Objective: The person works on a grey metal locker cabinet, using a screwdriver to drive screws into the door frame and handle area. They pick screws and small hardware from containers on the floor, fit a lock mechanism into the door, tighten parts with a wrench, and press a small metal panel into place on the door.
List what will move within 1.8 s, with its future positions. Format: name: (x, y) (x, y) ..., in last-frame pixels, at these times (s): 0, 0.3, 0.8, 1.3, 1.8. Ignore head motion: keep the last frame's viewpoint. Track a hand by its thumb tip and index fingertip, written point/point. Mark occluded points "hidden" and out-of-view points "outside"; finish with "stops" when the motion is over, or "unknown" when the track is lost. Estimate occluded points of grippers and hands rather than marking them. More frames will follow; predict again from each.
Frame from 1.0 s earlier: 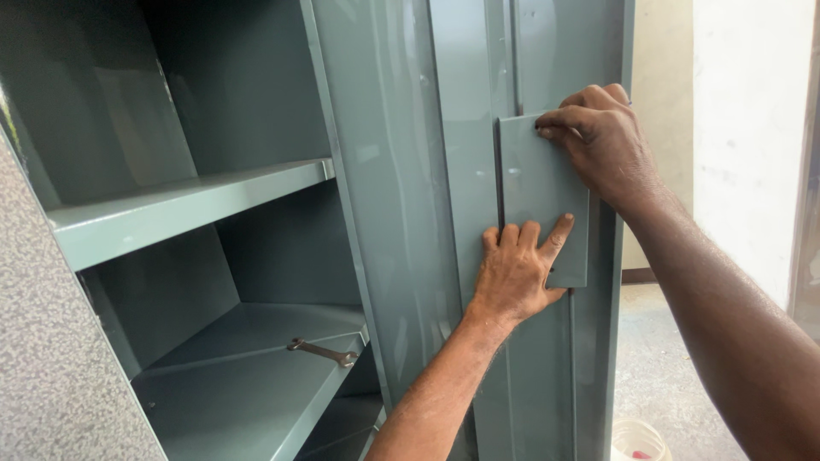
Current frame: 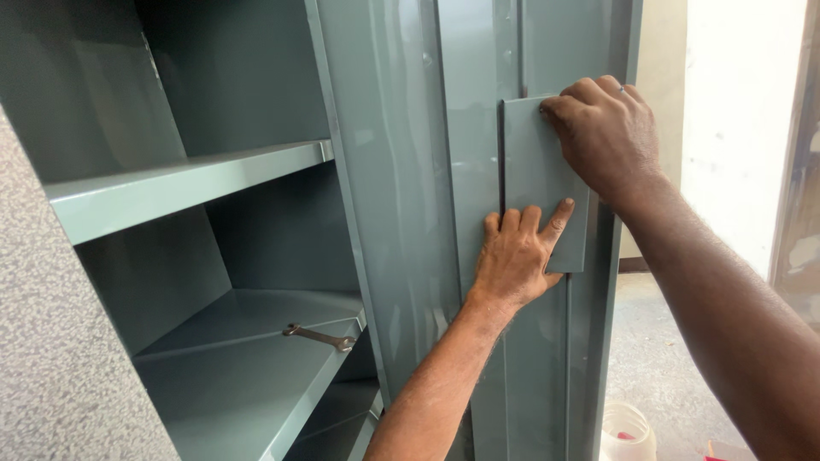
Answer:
right hand: (552, 110)/(551, 110) (555, 110)/(549, 106) (548, 110)/(559, 117) (548, 110)/(554, 109) (570, 103)/(568, 99)

